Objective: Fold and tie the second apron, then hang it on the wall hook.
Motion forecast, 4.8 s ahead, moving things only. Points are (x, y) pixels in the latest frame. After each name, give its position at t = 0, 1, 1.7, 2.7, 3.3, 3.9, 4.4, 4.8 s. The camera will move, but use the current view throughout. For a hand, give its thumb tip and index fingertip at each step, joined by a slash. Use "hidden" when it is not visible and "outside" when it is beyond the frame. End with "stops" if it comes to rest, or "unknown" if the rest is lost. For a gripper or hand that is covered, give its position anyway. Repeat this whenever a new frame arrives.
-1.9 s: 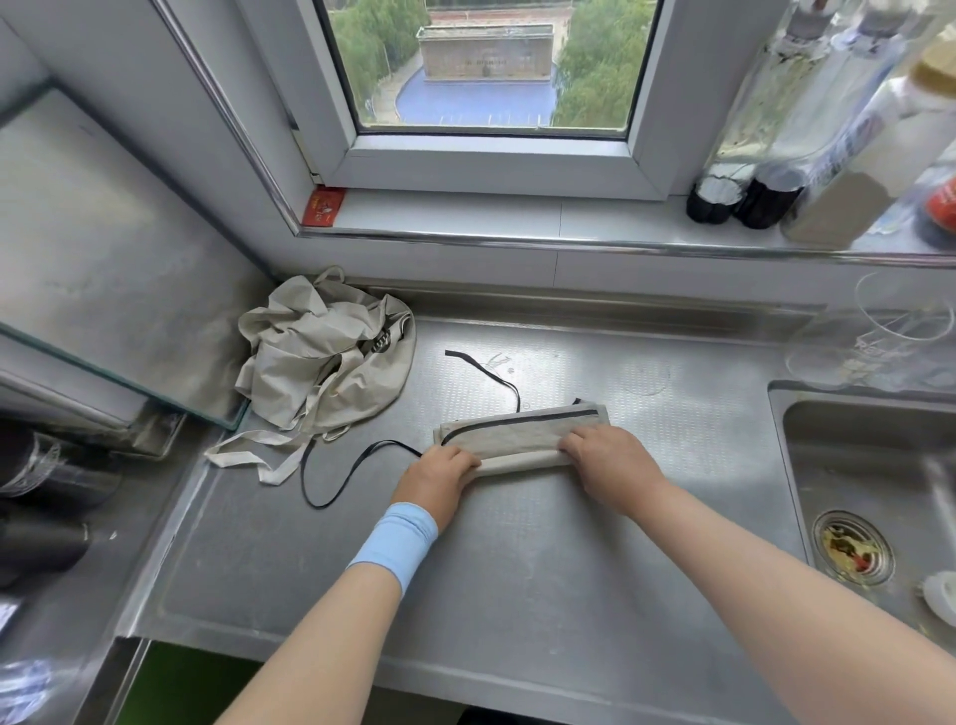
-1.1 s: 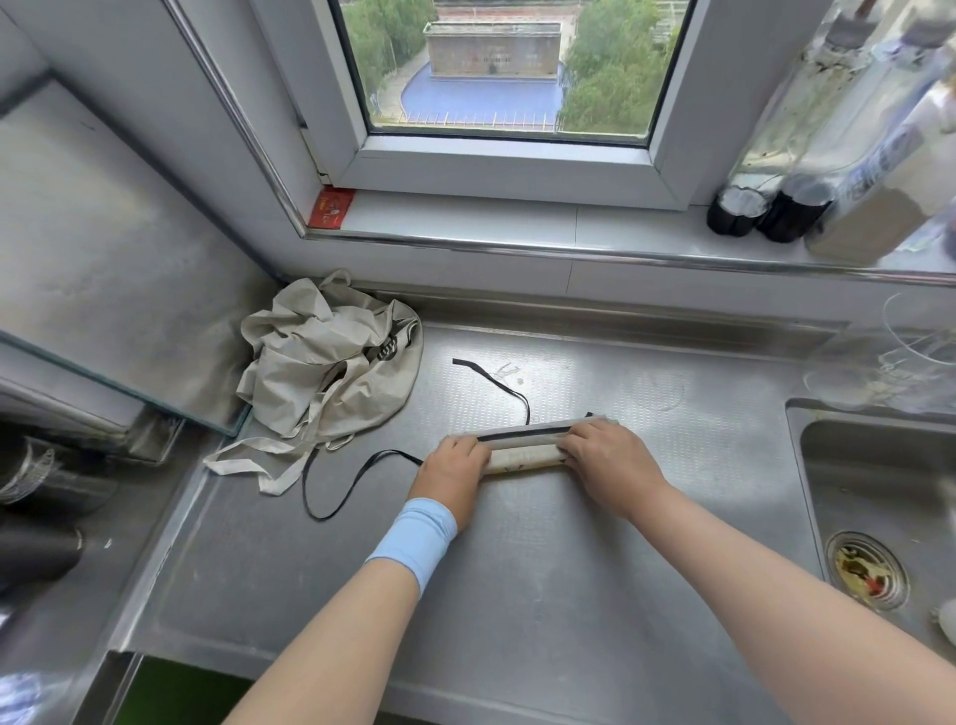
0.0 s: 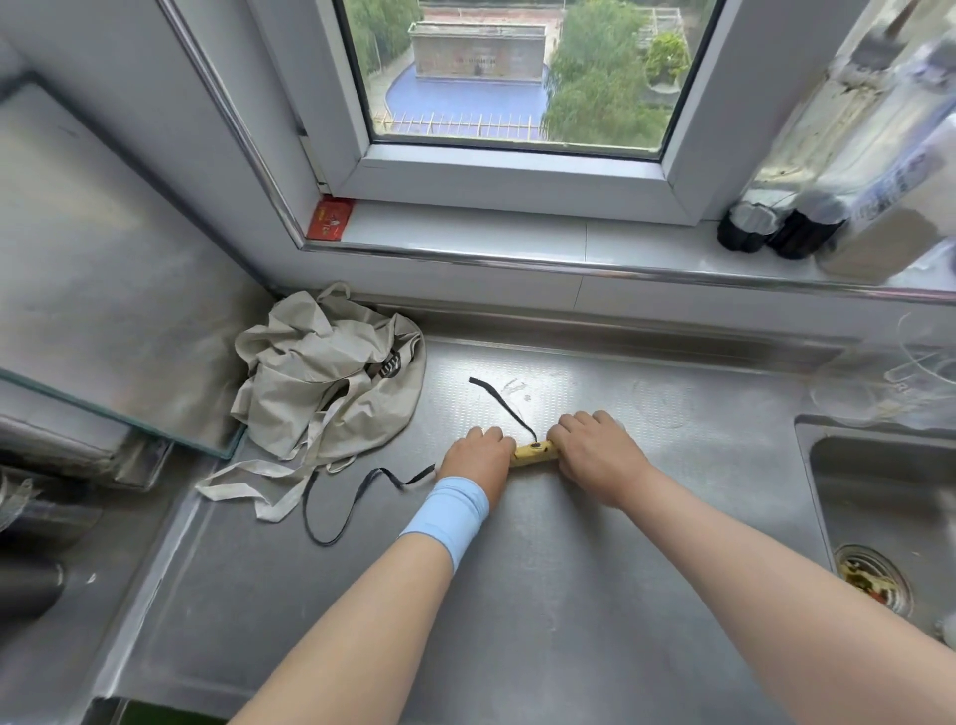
beige apron with yellow print and black ties: (532, 453) (500, 630) (282, 674) (222, 551) (201, 418) (175, 402) (180, 444) (196, 468)
left hand: (486, 457)/(505, 446) (515, 705)/(529, 661) (234, 697)/(301, 617) (259, 624)/(287, 577) (198, 441)/(255, 449) (224, 421)/(250, 417) (236, 489)/(233, 406) (236, 505)/(239, 443)
right hand: (572, 462)/(570, 454) (549, 584)/(498, 542) (291, 626)/(288, 634) (151, 511)/(235, 518) (293, 370)/(288, 389) (306, 380)/(295, 412) (274, 291)/(233, 344) (286, 331)/(280, 380)

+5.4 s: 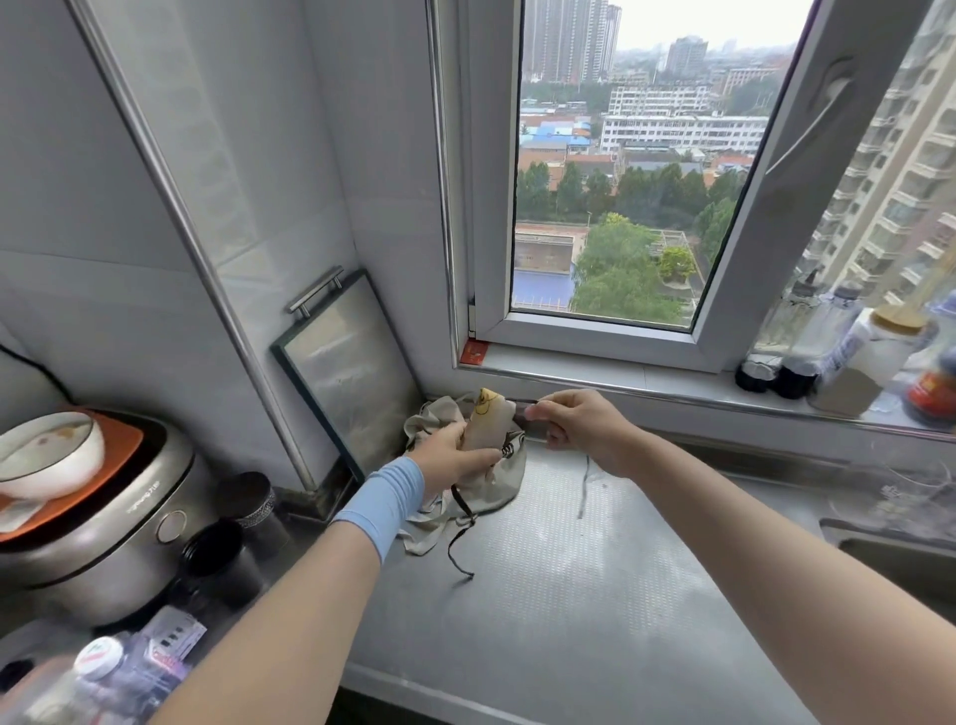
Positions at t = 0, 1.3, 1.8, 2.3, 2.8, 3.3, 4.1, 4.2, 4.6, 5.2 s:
beige apron with yellow print and black ties: (485, 428) (537, 511) (547, 517) (503, 464) (523, 507) (517, 514) (544, 512) (538, 510) (571, 572) (570, 628)
left hand: (506, 458)/(489, 442) (540, 536)/(533, 526) (544, 538)/(551, 520) (516, 465)/(521, 468) (517, 519)/(523, 507) (520, 520)/(515, 523) (543, 505)/(554, 517) (536, 500)/(549, 517) (573, 565)/(573, 583) (555, 616)/(556, 621)
right hand: (529, 411)/(525, 421) (520, 480)/(533, 480) (503, 498)/(517, 492) (551, 467)/(503, 469) (543, 502)/(554, 515) (533, 454)/(533, 475) (570, 497)/(583, 513) (564, 525)/(566, 541) (595, 570)/(602, 586) (581, 622)/(585, 632)

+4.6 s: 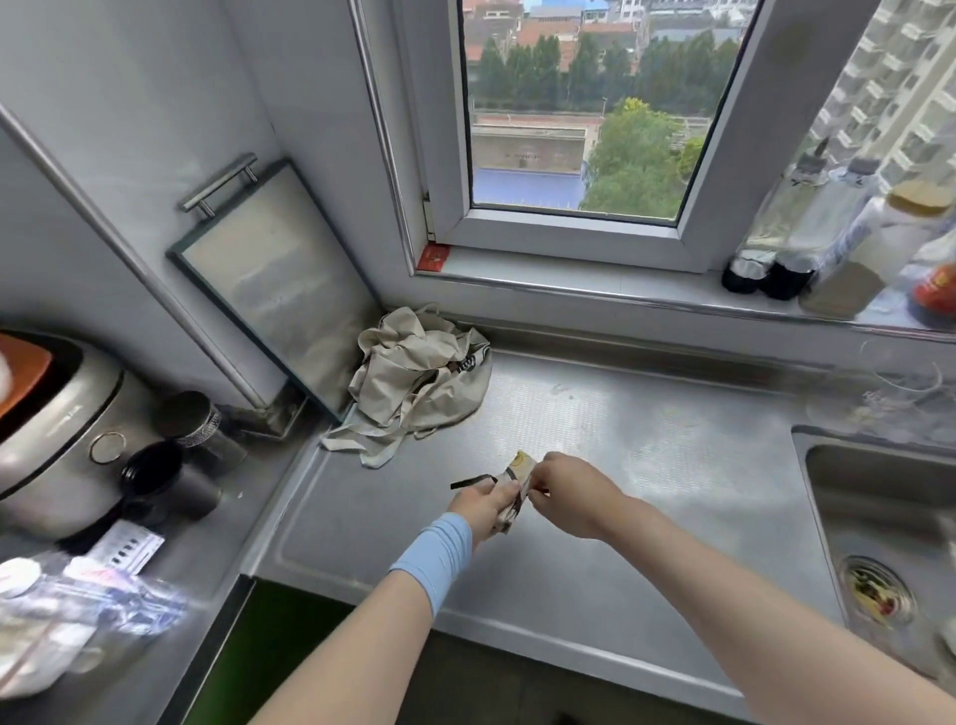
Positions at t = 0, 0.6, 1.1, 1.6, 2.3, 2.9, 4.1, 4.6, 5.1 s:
beige apron with yellow print and black ties: (514, 487) (516, 537) (537, 573) (549, 576) (565, 572) (576, 563) (567, 571) (564, 568) (576, 557)
left hand: (517, 480)/(516, 498) (502, 527)/(505, 530) (529, 551)/(536, 548) (533, 550)/(545, 544) (555, 557)/(567, 546) (567, 537)/(574, 534) (561, 541)/(563, 545) (553, 535)/(554, 531) (557, 528)/(557, 532)
right hand: (537, 485)/(545, 500) (527, 532)/(532, 540) (541, 530)/(534, 538) (539, 536)/(546, 545) (558, 540)/(564, 548) (575, 527)/(571, 534) (562, 535)/(561, 533) (553, 518)/(552, 522) (591, 519)/(575, 515)

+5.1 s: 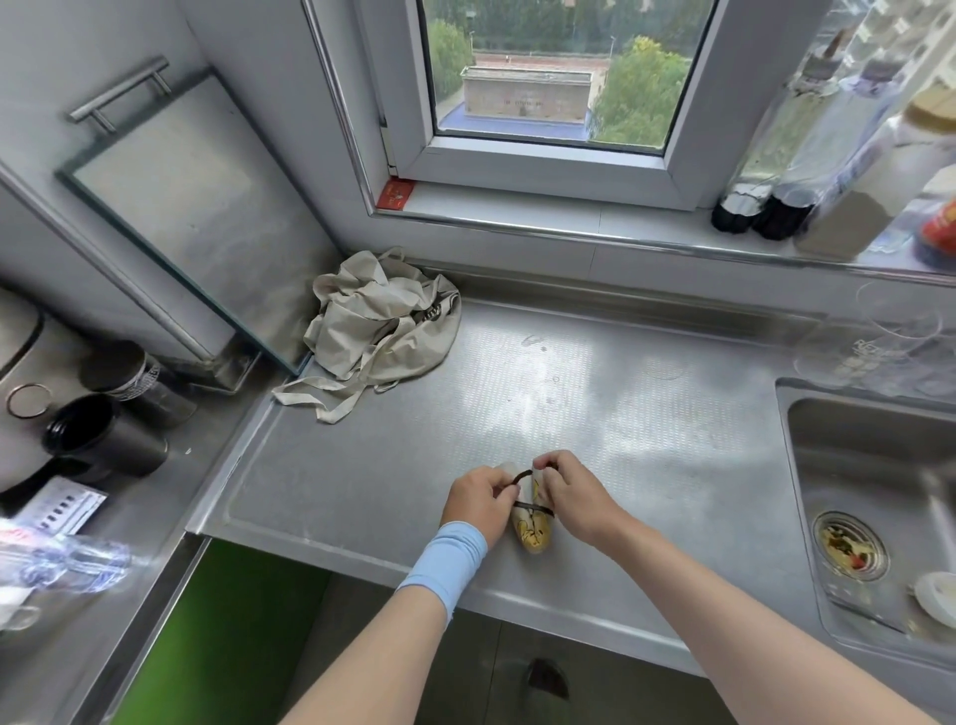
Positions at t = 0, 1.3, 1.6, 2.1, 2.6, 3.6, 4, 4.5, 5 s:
beige apron with yellow print and black ties: (533, 513) (526, 513) (526, 511) (528, 515) (524, 503) (536, 484) (554, 473) stops
left hand: (514, 483)/(515, 486) (506, 498)/(511, 491) (504, 486)/(510, 478) (513, 495)/(510, 500) (511, 490)/(522, 482) (493, 489)/(493, 500) (528, 483)/(535, 489) (518, 471)/(521, 477) (520, 463)/(521, 463)
right hand: (550, 473)/(534, 469) (518, 480)/(514, 473) (510, 495)/(510, 492) (507, 494)/(504, 490) (526, 490)/(534, 495) (565, 478)/(554, 478) (578, 476)/(585, 473) (582, 482)/(566, 469) (589, 477)/(573, 481)

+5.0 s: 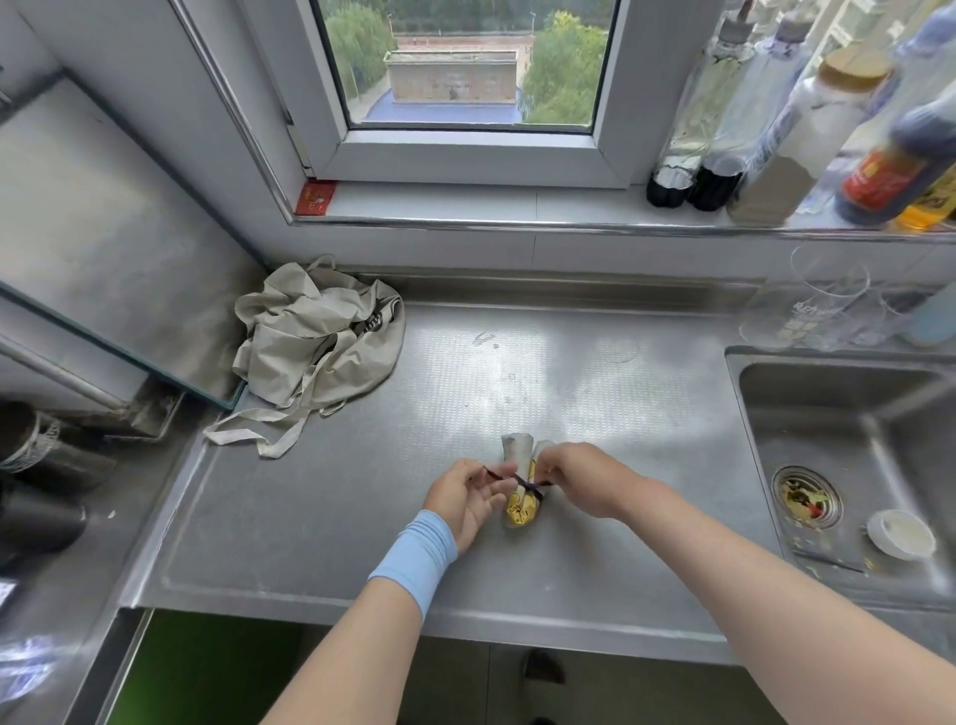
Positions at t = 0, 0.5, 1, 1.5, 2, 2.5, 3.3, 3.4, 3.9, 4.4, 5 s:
beige apron with yellow print and black ties: (523, 484) (523, 489) (515, 490) (519, 486) (524, 495) (521, 488) (533, 503) (531, 502) (525, 500) (531, 493) (534, 494)
left hand: (483, 474)/(484, 475) (501, 481)/(503, 470) (494, 491)/(496, 500) (504, 482)/(502, 493) (520, 470)/(518, 479) (522, 487)/(527, 495) (522, 482)/(518, 482) (526, 484)/(525, 483) (526, 490)/(524, 489) (530, 487)/(532, 480) (530, 495)/(535, 495)
right hand: (556, 477)/(540, 484) (558, 478)/(554, 486) (547, 486)/(548, 500) (543, 486)/(539, 492) (536, 481)/(523, 489) (525, 482)/(526, 491) (549, 459)/(547, 474) (537, 463)/(537, 478) (514, 474)/(514, 458) (536, 482)/(534, 466) (538, 508)/(537, 500)

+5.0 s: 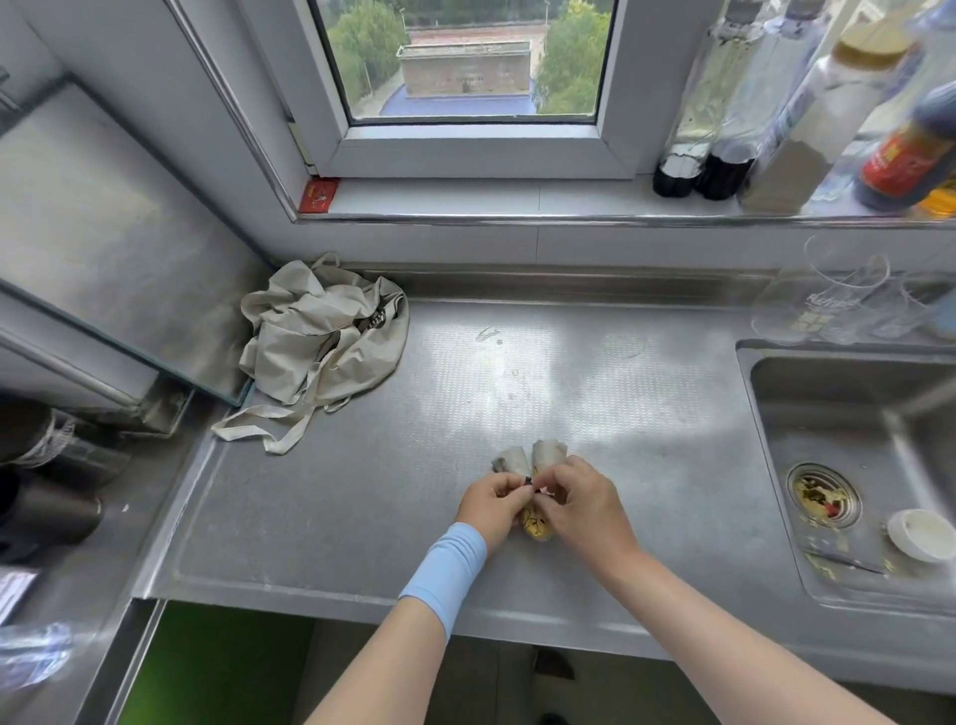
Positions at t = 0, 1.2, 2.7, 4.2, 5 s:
beige apron with yellow print and black ties: (535, 492) (537, 491) (538, 493) (91, 73) hidden
left hand: (531, 492)/(536, 492) (525, 482)/(530, 495) (519, 487)/(515, 497) (107, 124)/(109, 55) unknown
right hand: (538, 505)/(537, 497) (557, 494)/(560, 503) (563, 498)/(559, 513) (95, 95)/(96, 46) unknown

